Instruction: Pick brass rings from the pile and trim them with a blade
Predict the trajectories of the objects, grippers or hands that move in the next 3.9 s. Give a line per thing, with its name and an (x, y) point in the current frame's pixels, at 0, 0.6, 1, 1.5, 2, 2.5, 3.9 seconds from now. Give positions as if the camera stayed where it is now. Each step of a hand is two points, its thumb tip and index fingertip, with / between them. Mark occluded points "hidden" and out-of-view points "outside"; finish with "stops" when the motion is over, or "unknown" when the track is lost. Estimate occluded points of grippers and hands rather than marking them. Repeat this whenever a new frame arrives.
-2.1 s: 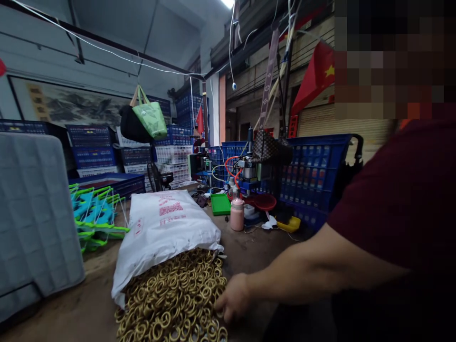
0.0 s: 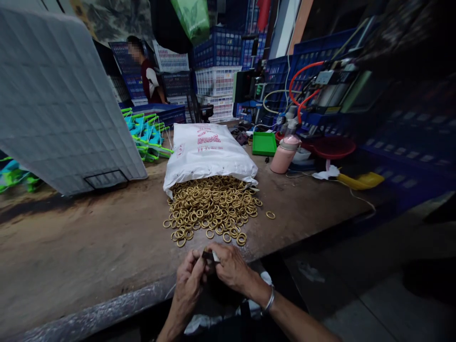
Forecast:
small blade with white handle: (213, 256) (211, 246) (193, 231) (190, 229) (213, 231) (212, 237) (207, 230)
handful of brass rings: hidden hidden (191, 288) (184, 279) hidden hidden (195, 279)
brass ring: (207, 253) (212, 270) hidden hidden hidden hidden hidden
left hand: (208, 255)/(205, 263) (211, 270)/(209, 280) (195, 264)/(198, 266) (185, 260)/(188, 261) (196, 246)/(196, 244) (204, 246)/(204, 248) (198, 257)/(201, 265)
right hand: (220, 264)/(207, 258) (221, 253)/(211, 247) (202, 233)/(197, 227) (202, 229)/(195, 226) (204, 233)/(203, 237) (204, 237)/(206, 246) (217, 235)/(210, 231)

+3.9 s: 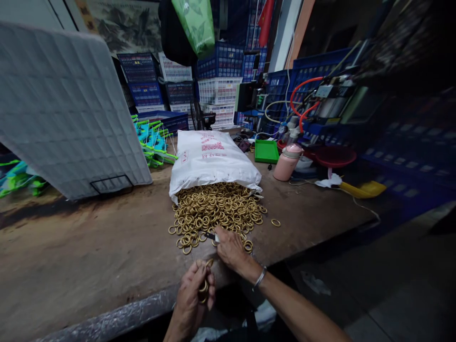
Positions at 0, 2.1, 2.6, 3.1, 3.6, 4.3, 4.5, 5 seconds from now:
small blade with white handle: (213, 237) (224, 248) (227, 242) (220, 242) (214, 252) (204, 248) (199, 241) (200, 240)
handful of brass rings: (204, 288) hidden hidden hidden hidden (188, 280) (191, 283) (185, 281)
brass ring: hidden hidden (214, 257) (211, 251) (206, 249) (203, 263) hidden hidden
right hand: (223, 242)/(216, 238) (217, 252)/(218, 260) (216, 243)/(218, 258) (212, 241)/(211, 252) (222, 256)/(212, 252) (215, 255)/(207, 247) (208, 245)/(204, 235) (208, 245)/(205, 238)

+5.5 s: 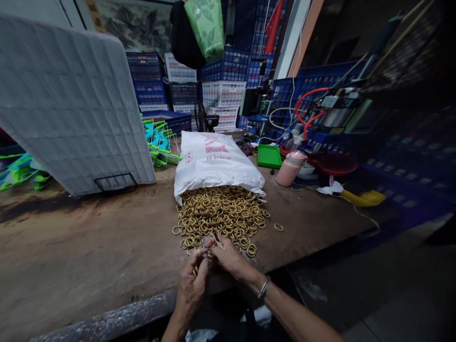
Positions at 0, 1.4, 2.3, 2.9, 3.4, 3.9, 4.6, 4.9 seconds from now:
small blade with white handle: (217, 241) (211, 258) (272, 226) (275, 224) (239, 256) (229, 262) stops
brass ring: (279, 227) (279, 227) hidden hidden (232, 272) (222, 284) (221, 278) (220, 276)
left hand: (209, 259)/(207, 251) (206, 254)/(205, 261) unknown
right hand: (211, 248)/(207, 248) (219, 265)/(208, 258) (278, 233)/(273, 228) (281, 228)/(281, 225) (231, 263)/(232, 266) (223, 283)/(219, 277) (223, 266)/(226, 280) (223, 264)/(223, 277)

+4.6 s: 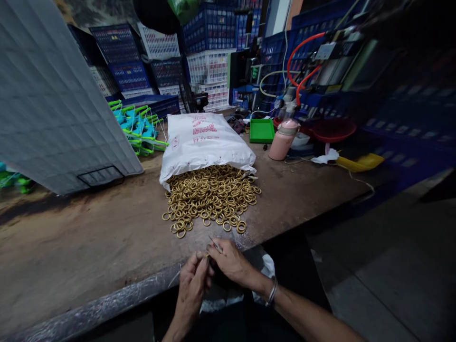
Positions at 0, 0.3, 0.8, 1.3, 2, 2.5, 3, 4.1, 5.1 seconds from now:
small blade with white handle: (217, 246) (217, 243) (211, 254) (207, 247) (182, 228) (208, 217) (204, 227) (201, 224) (196, 238)
brass ring: (208, 256) (208, 254) (203, 251) (199, 258) (167, 277) hidden hidden hidden hidden
brass ring: hidden hidden hidden hidden hidden hidden (194, 234) (190, 237) (185, 238)
left hand: (208, 255)/(211, 264) (208, 256)/(209, 262) (205, 253)/(206, 258) (205, 261)/(206, 272) (178, 260)/(183, 264) (185, 236)/(185, 233) (193, 233)/(194, 234) (188, 237)/(192, 246) (189, 237)/(191, 243)
right hand: (210, 245)/(213, 258) (210, 243)/(211, 254) (218, 261)/(210, 256) (219, 251)/(212, 247) (190, 230)/(187, 227) (198, 220)/(199, 227) (196, 228)/(202, 235) (194, 225)/(195, 235) (203, 239)/(197, 235)

